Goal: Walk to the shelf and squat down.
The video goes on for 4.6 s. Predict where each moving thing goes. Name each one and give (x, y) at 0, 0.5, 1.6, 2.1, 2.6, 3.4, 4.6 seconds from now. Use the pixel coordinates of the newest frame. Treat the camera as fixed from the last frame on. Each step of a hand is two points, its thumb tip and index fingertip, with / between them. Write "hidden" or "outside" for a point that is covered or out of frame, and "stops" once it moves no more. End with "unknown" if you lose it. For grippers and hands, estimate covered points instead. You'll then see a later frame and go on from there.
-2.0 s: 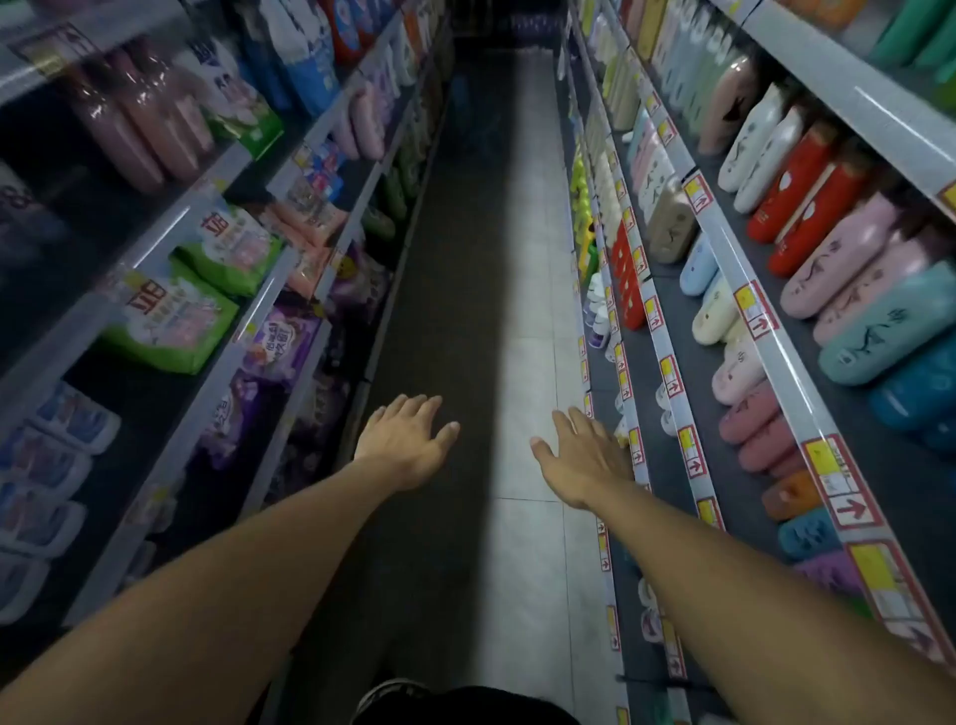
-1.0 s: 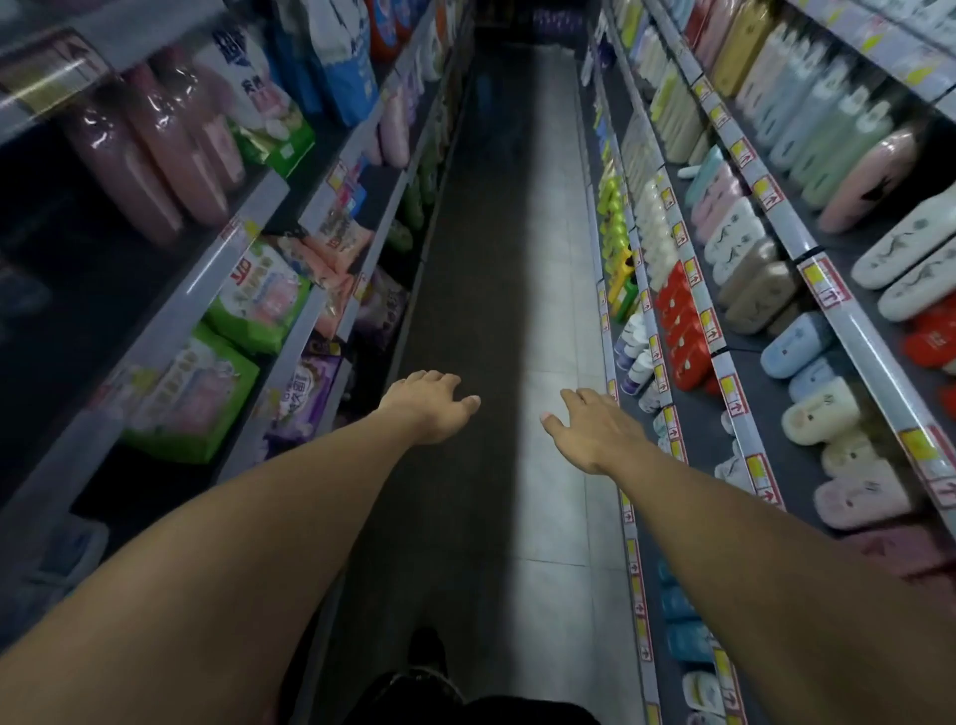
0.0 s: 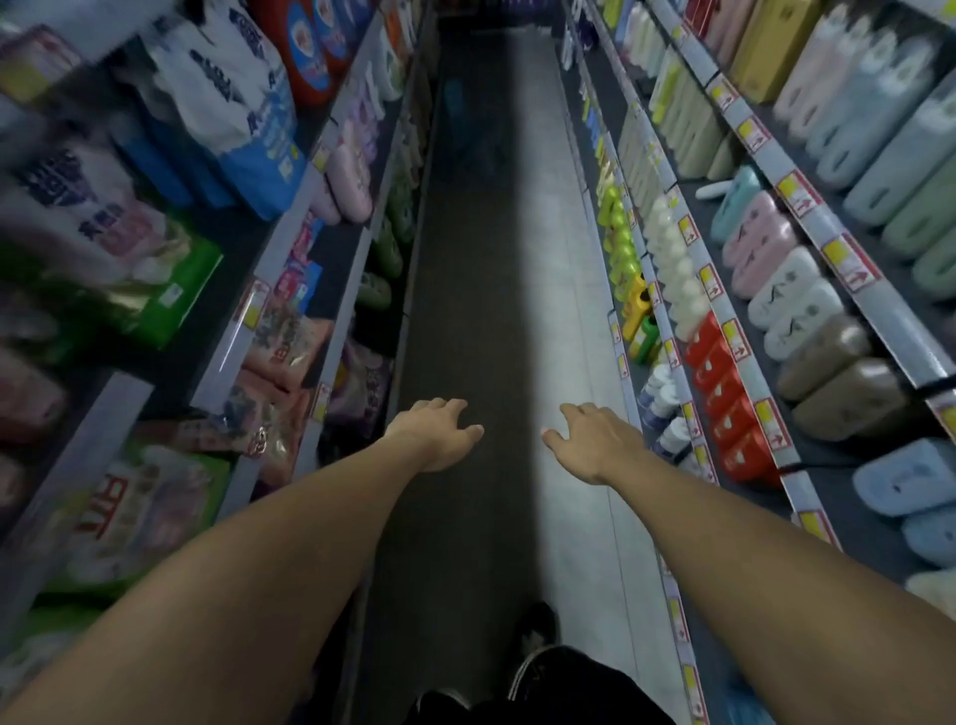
left hand: (480, 423)/(461, 396) (507, 310)/(487, 293) (487, 154)/(475, 157) (524, 112)/(510, 117) (518, 78)/(504, 88) (492, 40)/(482, 49) (518, 5)/(508, 14)
right hand: (545, 425)/(565, 405) (571, 314)/(586, 309) (536, 152)/(551, 157) (567, 109)/(577, 118) (555, 85)/(563, 94) (532, 37)/(542, 46) (553, 11)/(559, 19)

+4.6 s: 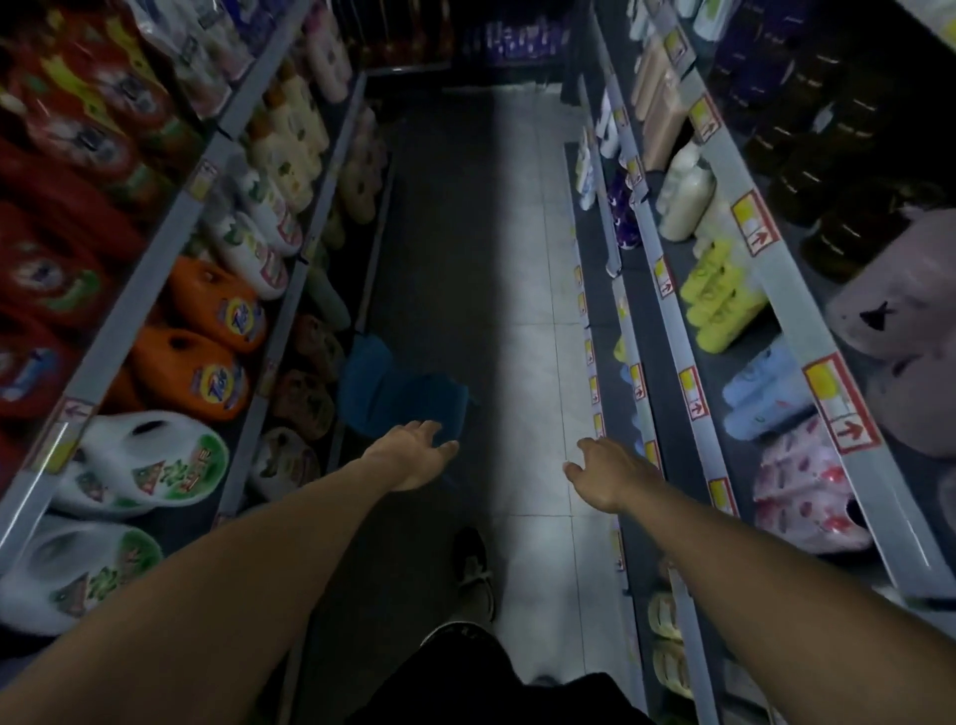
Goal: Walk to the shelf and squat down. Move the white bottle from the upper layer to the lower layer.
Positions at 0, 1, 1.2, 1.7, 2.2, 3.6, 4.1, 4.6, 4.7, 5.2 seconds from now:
left hand: (456, 439)/(436, 419) (499, 267)/(480, 264) (532, 231)/(510, 233) (580, 190)/(569, 191) (595, 159)/(593, 170) (589, 287)/(587, 293) (574, 354)/(579, 353) (568, 346)/(568, 344) (569, 344)/(574, 342) (578, 352)/(596, 348)
right hand: (566, 461)/(582, 443) (576, 294)/(591, 304) (594, 268)/(607, 280) (617, 234)/(629, 248) (605, 218)/(621, 236) (588, 340)/(600, 358) (577, 386)/(589, 395) (575, 375)/(590, 386) (575, 370)/(590, 381) (575, 368)/(593, 376)

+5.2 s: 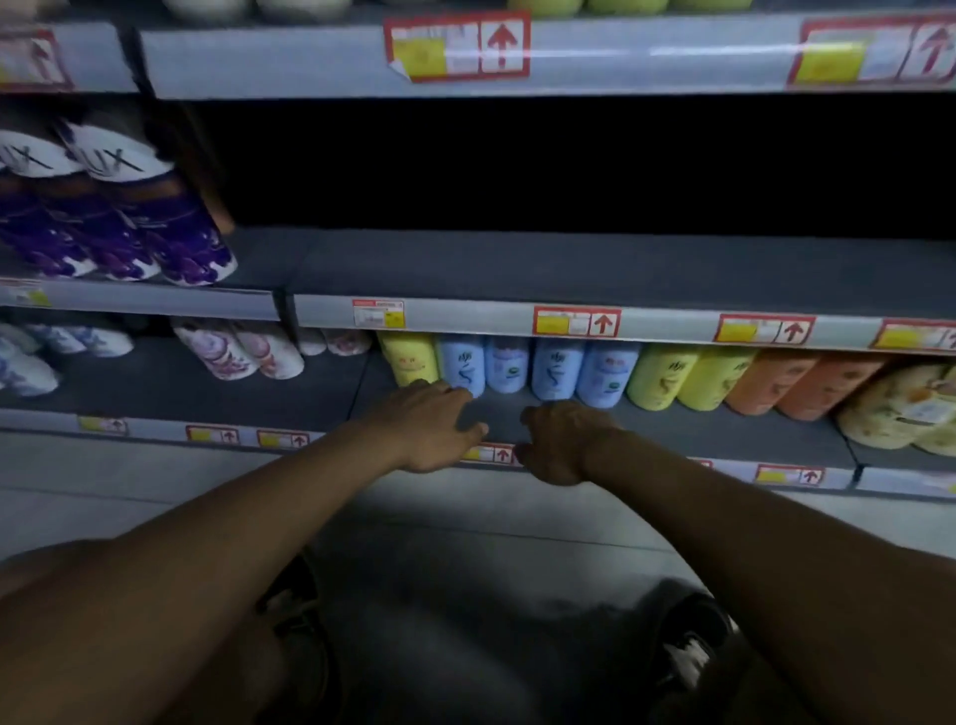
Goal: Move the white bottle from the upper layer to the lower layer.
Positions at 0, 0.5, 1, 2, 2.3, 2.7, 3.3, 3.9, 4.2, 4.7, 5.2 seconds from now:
white pump bottle with grey collar: (206, 9) (206, 9) (206, 9) outside outside outside (263, 235) (312, 257) (319, 217) (334, 199) (341, 197)
white pump bottle with grey collar: (303, 9) (303, 9) (303, 9) outside outside outside (338, 215) (380, 252) (377, 210) (388, 196) (398, 196)
left hand: (490, 424)/(473, 389) (471, 387)/(460, 371) (406, 334)/(407, 308) outside outside outside (296, 282)/(238, 211) (343, 292)/(302, 255) (346, 235)/(315, 211) (369, 227)/(323, 206) (366, 249)/(336, 217)
right hand: (514, 447)/(529, 418) (489, 405)/(498, 382) (476, 368)/(487, 338) outside outside outside (316, 289)/(353, 193) (371, 302)/(411, 248) (368, 241)/(408, 208) (383, 234)/(427, 214) (395, 251)/(438, 225)

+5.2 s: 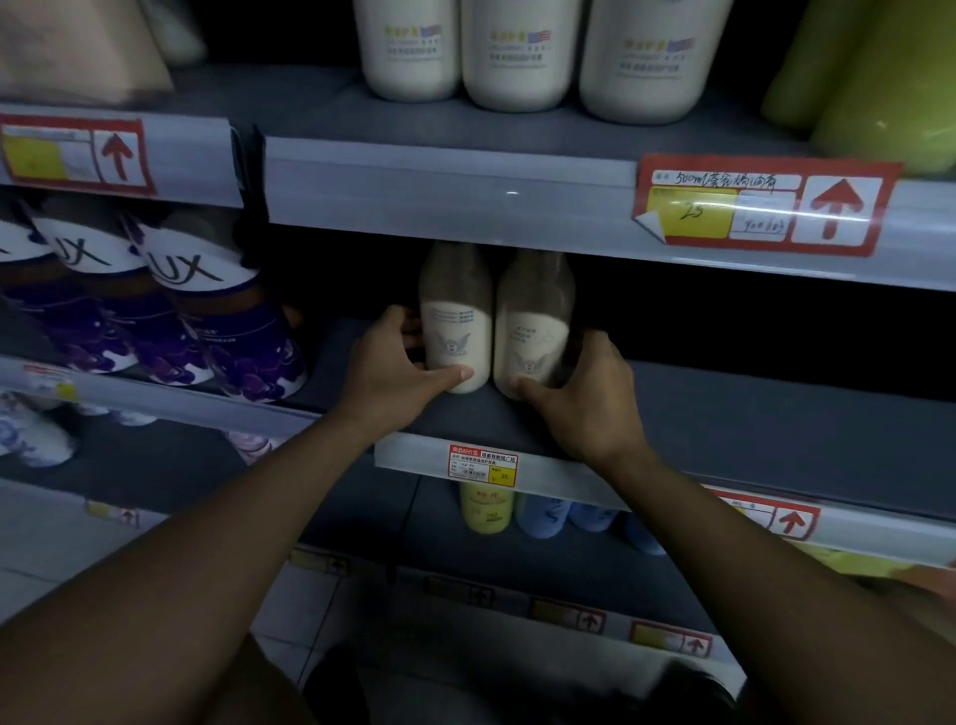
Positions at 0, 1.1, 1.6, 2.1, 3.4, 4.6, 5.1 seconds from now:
white pump bottle with grey collar: (408, 48) (408, 48) (408, 48) (408, 48) outside (311, 73) (418, 420)
white pump bottle with grey collar: (650, 58) (650, 58) (650, 58) (650, 58) outside (561, 142) (538, 412)
left hand: (467, 372)/(432, 327) (429, 351)/(402, 315) (439, 327)/(449, 295) (388, 87)/(391, 23) outside (366, 256)/(221, 61) (446, 522)/(374, 410)
right hand: (508, 381)/(561, 348) (518, 357)/(560, 346) (551, 392)/(570, 328) (611, 166)/(677, 21) outside (491, 287)/outside (492, 569)/(602, 441)

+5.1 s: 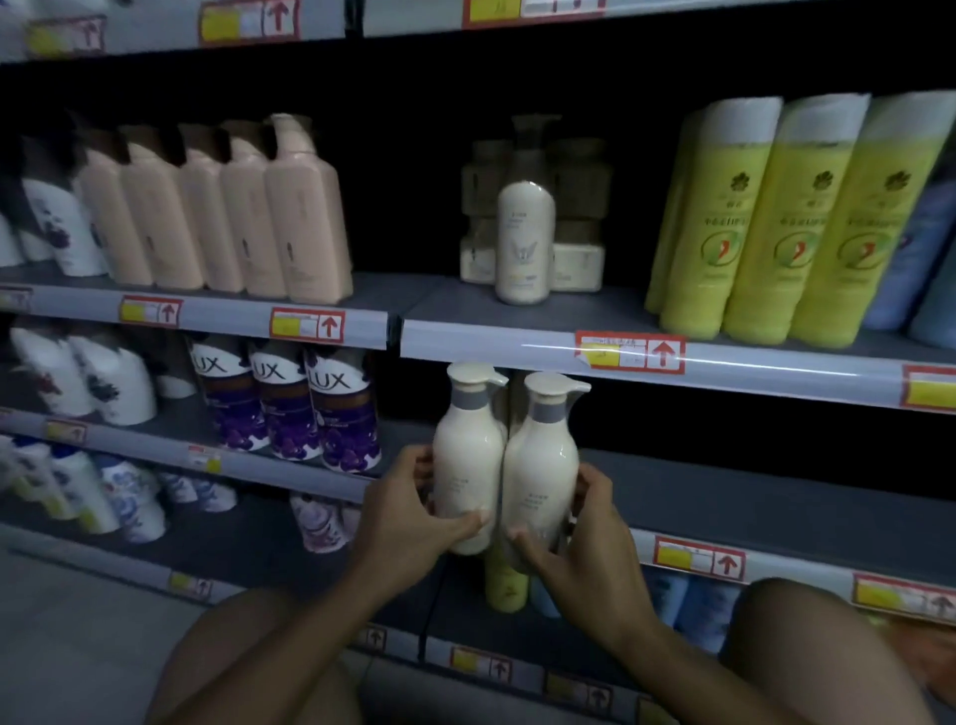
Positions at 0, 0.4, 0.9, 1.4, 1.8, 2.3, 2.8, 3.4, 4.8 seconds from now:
white pump bottle with grey collar: (468, 463) (476, 473) (476, 428) (476, 427) (473, 425) (460, 420) (460, 421) (459, 422) (477, 430)
white pump bottle with grey collar: (539, 475) (539, 480) (532, 432) (529, 433) (526, 431) (511, 426) (511, 427) (511, 427) (526, 417)
left hand: (483, 516)/(446, 454) (493, 519)/(456, 470) (492, 457)/(458, 418) (489, 466)/(459, 421) (482, 466)/(453, 425) (470, 462)/(447, 421) (469, 462)/(445, 419) (469, 463)/(445, 421) (521, 337)/(521, 320)
right hand: (509, 531)/(562, 461) (514, 530)/(559, 471) (512, 456)/(552, 417) (508, 479)/(550, 423) (507, 475)/(545, 437) (496, 470)/(531, 432) (495, 471)/(532, 435) (496, 471)/(532, 436) (675, 367)/(685, 351)

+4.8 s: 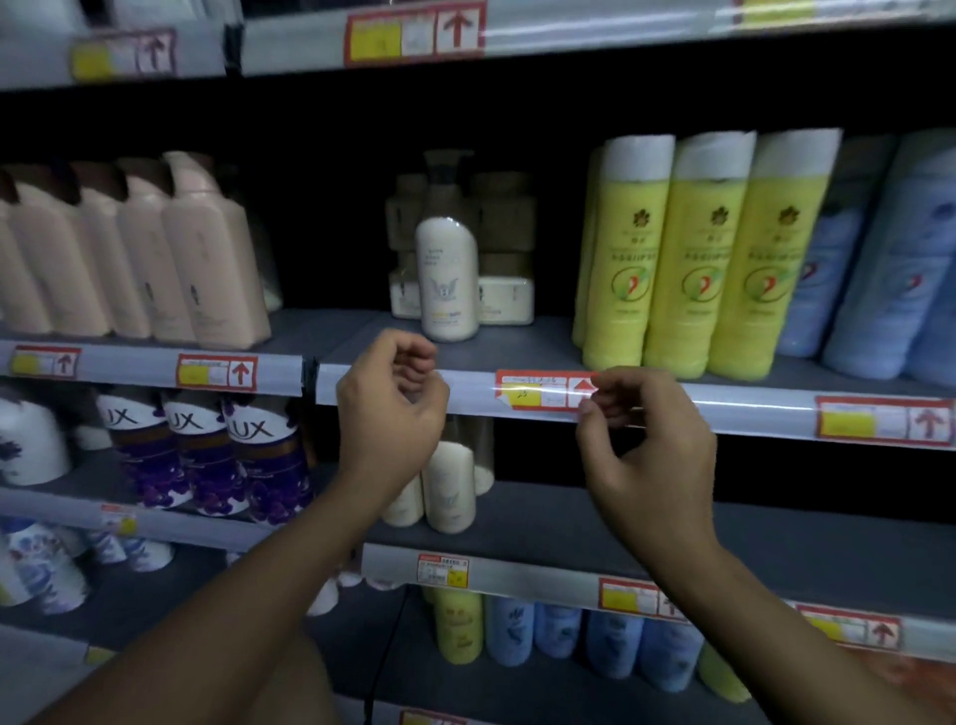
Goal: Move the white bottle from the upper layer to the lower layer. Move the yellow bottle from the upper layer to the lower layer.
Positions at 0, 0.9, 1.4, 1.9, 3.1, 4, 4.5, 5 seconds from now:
white pump bottle with grey collar: (447, 257) (446, 253) (451, 239) (447, 246) (500, 496) (504, 473) (501, 467) (502, 460)
yellow bottle with white cap: (627, 254) (628, 243) (614, 244) (575, 252) (650, 515) (623, 478) (614, 466) (612, 458)
left hand: (435, 375)/(433, 358) (477, 288)/(423, 256) (490, 291)/(421, 241) (487, 311)/(408, 245) (533, 570)/(481, 491) (531, 510)/(488, 474) (523, 511)/(479, 494) (520, 497)/(492, 499)
right hand: (592, 404)/(600, 387) (594, 315)/(669, 281) (591, 318)/(655, 276) (572, 333)/(628, 266) (609, 569)/(653, 514) (601, 507)/(636, 485) (592, 495)/(628, 480) (590, 481)/(629, 475)

